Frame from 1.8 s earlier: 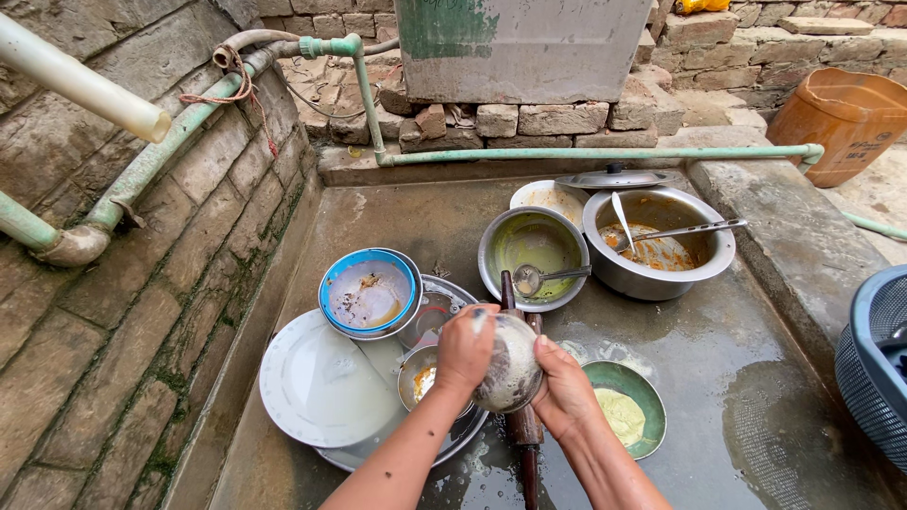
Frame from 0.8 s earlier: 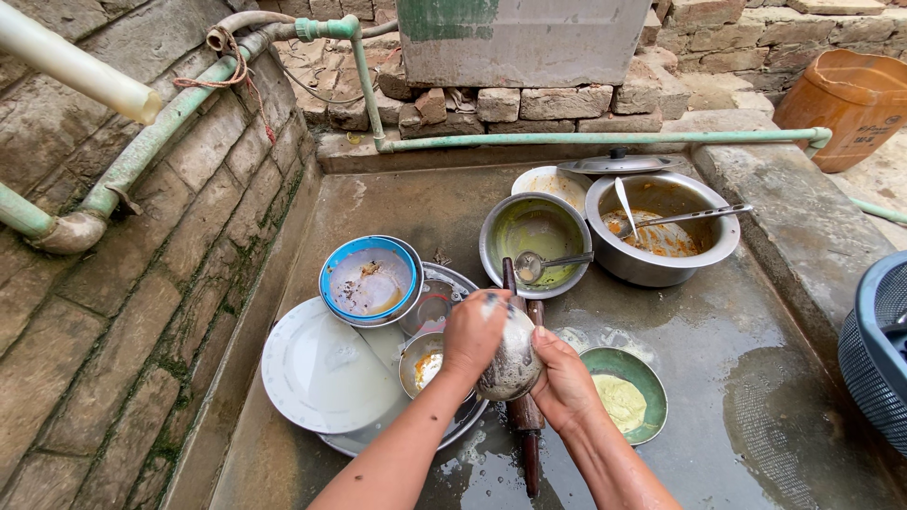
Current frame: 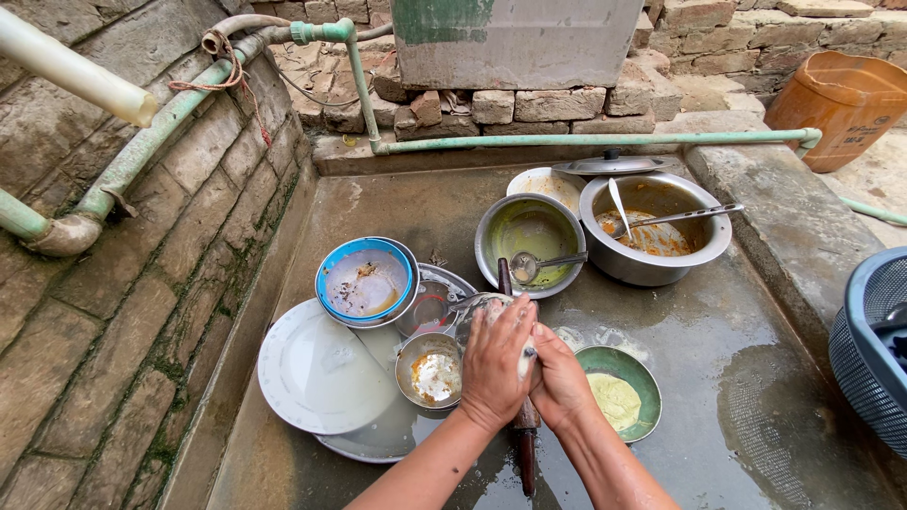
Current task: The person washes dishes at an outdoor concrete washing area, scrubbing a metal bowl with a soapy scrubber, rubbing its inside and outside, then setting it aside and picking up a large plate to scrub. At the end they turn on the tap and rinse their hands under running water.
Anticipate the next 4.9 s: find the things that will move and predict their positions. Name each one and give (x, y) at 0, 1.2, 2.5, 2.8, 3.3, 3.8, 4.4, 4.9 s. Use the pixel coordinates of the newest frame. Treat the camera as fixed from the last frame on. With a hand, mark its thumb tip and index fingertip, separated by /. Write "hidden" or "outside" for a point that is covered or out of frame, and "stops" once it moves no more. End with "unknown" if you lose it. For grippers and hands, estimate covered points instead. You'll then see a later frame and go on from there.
small shallow steel bowl: (499, 340) (496, 344) (499, 350) (491, 335) (474, 330) (462, 355) (558, 324) (571, 324)
soapy dark blue scrubber: (527, 354) (503, 327) (482, 294) (451, 308) hidden hidden (495, 376) (447, 367)
left hand: (532, 347)/(532, 302) (509, 323)/(506, 311) (490, 291)/(495, 290) (448, 294)/(451, 294) (442, 322)/(463, 324) (437, 319)/(459, 325) (488, 339)/(496, 343) (435, 334)/(445, 333)
right hand: (538, 325)/(517, 320) (507, 345)/(495, 350) (529, 338)/(518, 342) (534, 333)/(525, 331) (486, 352)/(475, 340) (471, 389)/(463, 385) (556, 362)/(548, 352) (576, 354)/(566, 349)

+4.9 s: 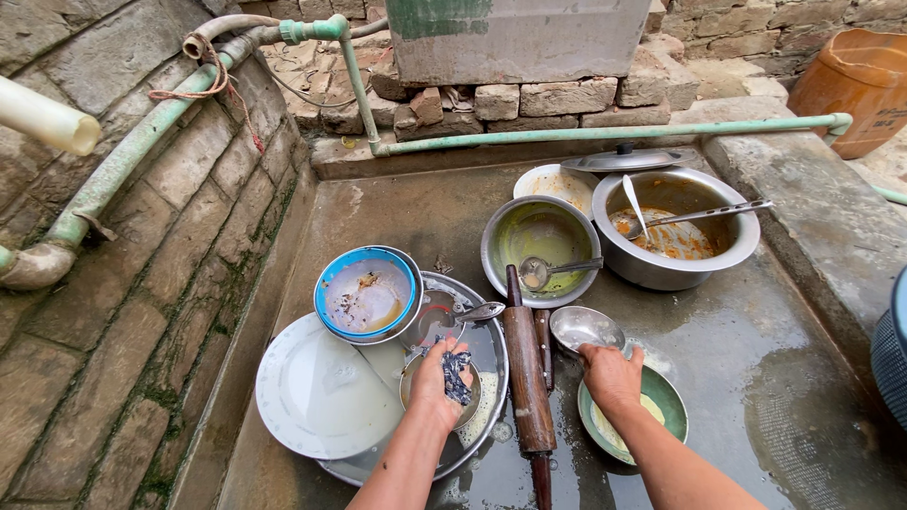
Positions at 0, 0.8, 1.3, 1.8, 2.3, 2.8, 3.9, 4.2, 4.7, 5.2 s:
empty steel bowl: hidden hidden (459, 405) (467, 358) (495, 322) (484, 369) (519, 398) (530, 366) (527, 389) (537, 362)
steel bowl with food residue: (432, 385) (432, 385) (424, 383) (359, 452) stops
soapy dark blue scrubber: (456, 375) (421, 371) (412, 377) (414, 374) (422, 363) (494, 347) (515, 355) (508, 356) (515, 353) (541, 389)
left hand: (442, 341)/(453, 340) (405, 340)/(418, 335) (395, 345)/(408, 339) (399, 341)/(410, 338) (409, 328)/(416, 336) (507, 337)/(495, 332) (474, 374)/(513, 370) (499, 402)/(527, 367) (476, 372)/(510, 367) (527, 435)/(555, 400)
right hand: (590, 359)/(580, 353) (494, 380)/(487, 359) (491, 379)/(492, 372) (501, 361)/(510, 354) (533, 338)/(544, 333) (520, 348)/(520, 337) (538, 367)/(516, 338) (555, 344)/(539, 315) (543, 352)/(526, 328) (564, 340)/(554, 310)

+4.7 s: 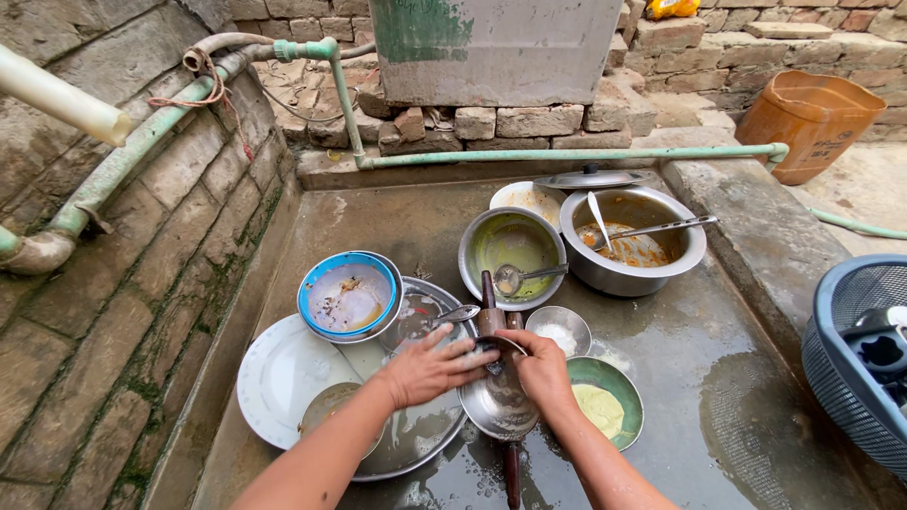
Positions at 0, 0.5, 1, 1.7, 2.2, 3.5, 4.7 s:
empty steel bowl: (500, 391) (510, 365) (516, 358) (500, 413) (510, 373) (495, 419) (504, 376)
soapy dark blue scrubber: (489, 357) (514, 391) (506, 378) (493, 381) (518, 401) (488, 386) (529, 380)
left hand: (451, 376)/(484, 370) (500, 435)/(527, 401) (497, 407)/(515, 390) (455, 385)/(479, 385) (506, 443)/(527, 404) (446, 390)/(472, 387) (518, 420)/(531, 396)
right hand: (516, 356)/(500, 333) (535, 345)/(526, 316) (543, 332)/(542, 307) (511, 374)/(494, 355) (532, 347)/(521, 320) (510, 385)/(489, 361) (531, 352)/(522, 329)

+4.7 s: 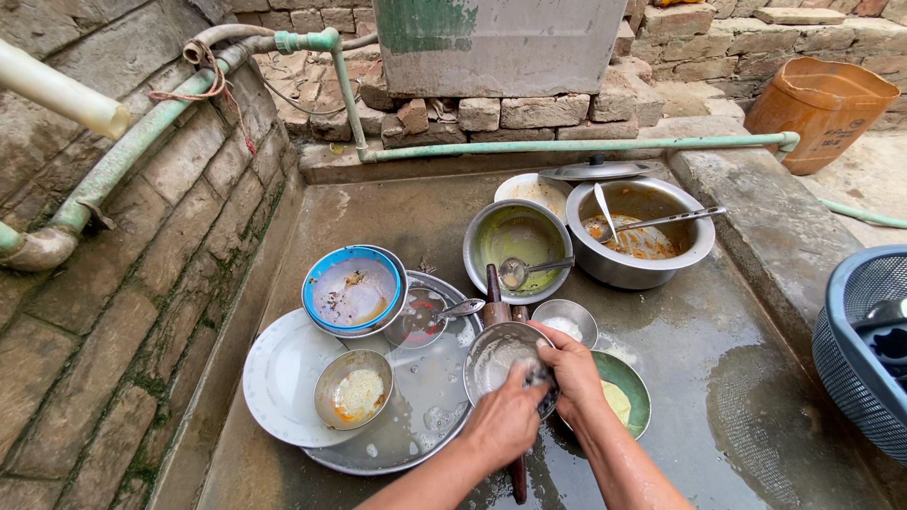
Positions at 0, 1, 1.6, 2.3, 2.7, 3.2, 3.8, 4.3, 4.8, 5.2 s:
empty steel bowl: (510, 370) (523, 360) (506, 387) (515, 343) (513, 380) (513, 347) (512, 364) (511, 351) (509, 343) (509, 370)
soapy dark blue scrubber: (536, 374) (529, 355) (489, 340) (495, 377) (486, 342) (473, 333) (488, 325) (472, 325) (467, 328) (488, 342)
left hand: (525, 414)/(537, 390) (526, 372)/(536, 364) (490, 351)/(474, 339) (502, 347)/(508, 365) (475, 349)/(472, 346) (489, 333)/(488, 342) (471, 331)/(477, 319) (488, 328)/(487, 324) (484, 335)/(479, 337) (476, 344)/(481, 341)
right hand: (537, 346)/(528, 323) (551, 340)/(545, 316) (514, 347)/(505, 331) (544, 320)/(538, 296) (517, 349)/(501, 334) (534, 316)/(525, 298) (527, 341)/(508, 323) (531, 329)/(522, 313) (537, 320)/(523, 301) (525, 344)/(512, 330)

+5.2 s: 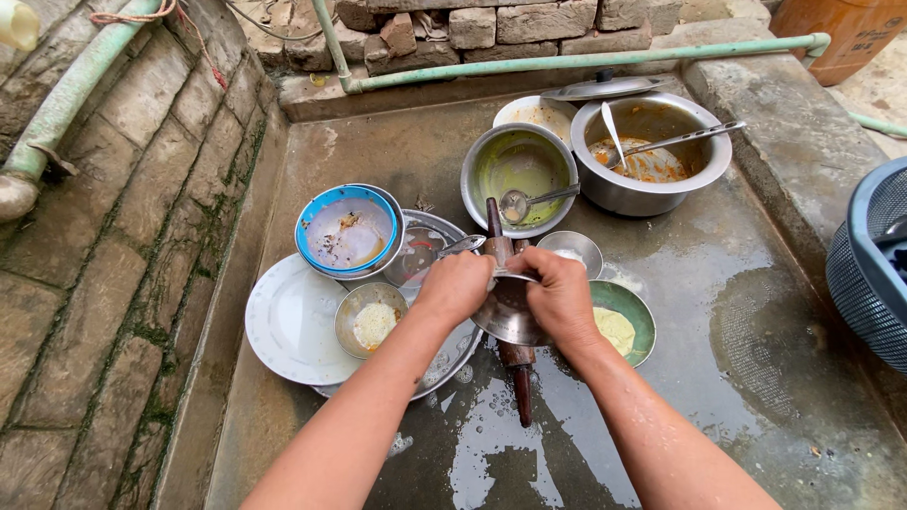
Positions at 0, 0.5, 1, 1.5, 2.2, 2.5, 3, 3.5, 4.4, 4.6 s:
empty steel bowl: (512, 305) (511, 259) (495, 266) (516, 266) (508, 288) (519, 276) (492, 284) (482, 281) (495, 291) (490, 284)
soapy dark blue scrubber: (490, 279) (498, 301) (447, 269) (459, 250) (499, 257) (493, 281) (521, 271) (450, 246) (464, 254) (447, 246)
left hand: (478, 281)/(483, 278) (498, 267)/(507, 279) (454, 278)/(450, 243) (468, 258)/(471, 223) (505, 259)/(507, 225) (509, 296)/(505, 251) (528, 266)/(534, 242) (461, 233)/(468, 237) (478, 236)/(484, 235) (458, 225)/(465, 224)
right hand: (528, 278)/(514, 265) (548, 234)/(550, 227) (553, 257)/(516, 264) (573, 251)/(545, 241) (551, 260)/(533, 256) (574, 257)/(552, 249) (530, 269)/(513, 260) (516, 274)/(499, 274) (528, 275)/(521, 278) (533, 276)/(522, 274)

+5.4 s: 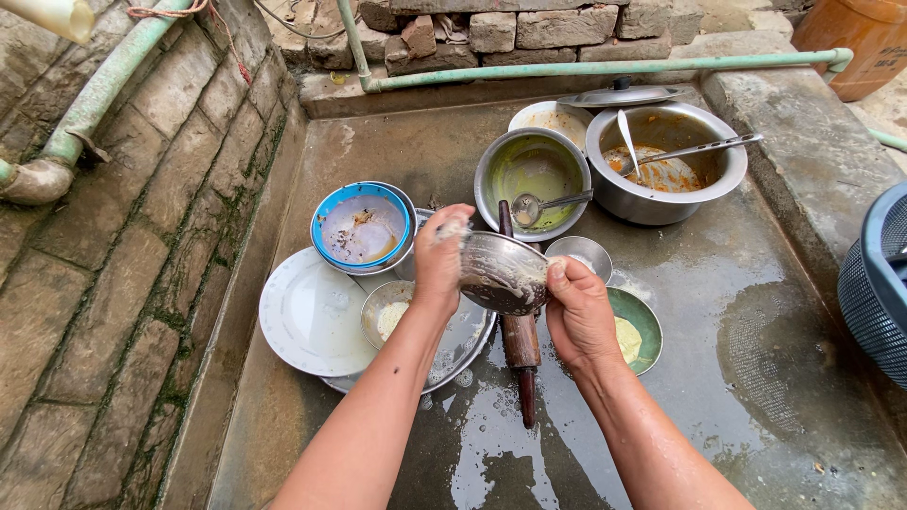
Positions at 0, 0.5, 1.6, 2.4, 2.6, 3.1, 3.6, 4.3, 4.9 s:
empty steel bowl: (503, 273) (518, 282) (542, 293) (539, 308) (545, 301) (599, 269) stops
soapy dark blue scrubber: (453, 229) (462, 257) (549, 313) (535, 302) (517, 295) (533, 302) (494, 289) (416, 270) (413, 277)
metal tea strainer with handle: (430, 253) (430, 253) (430, 253) (430, 253) (430, 253) (430, 253) (430, 253) (430, 253) (440, 274)
left hand: (463, 212)/(470, 206) (476, 238)/(480, 236) (568, 379)/(584, 316) (553, 370)/(562, 302) (533, 348)/(537, 302) (539, 306)/(549, 287) (501, 294)/(508, 275) (427, 274)/(429, 256) (418, 279)/(421, 264)
right hand: (555, 266)/(539, 266) (570, 261)/(536, 263) (582, 269)/(570, 251) (578, 277)/(567, 259) (585, 275)/(577, 258) (625, 263)/(641, 248) (609, 265)/(644, 259) (481, 304)/(460, 272) (485, 317)/(480, 318)

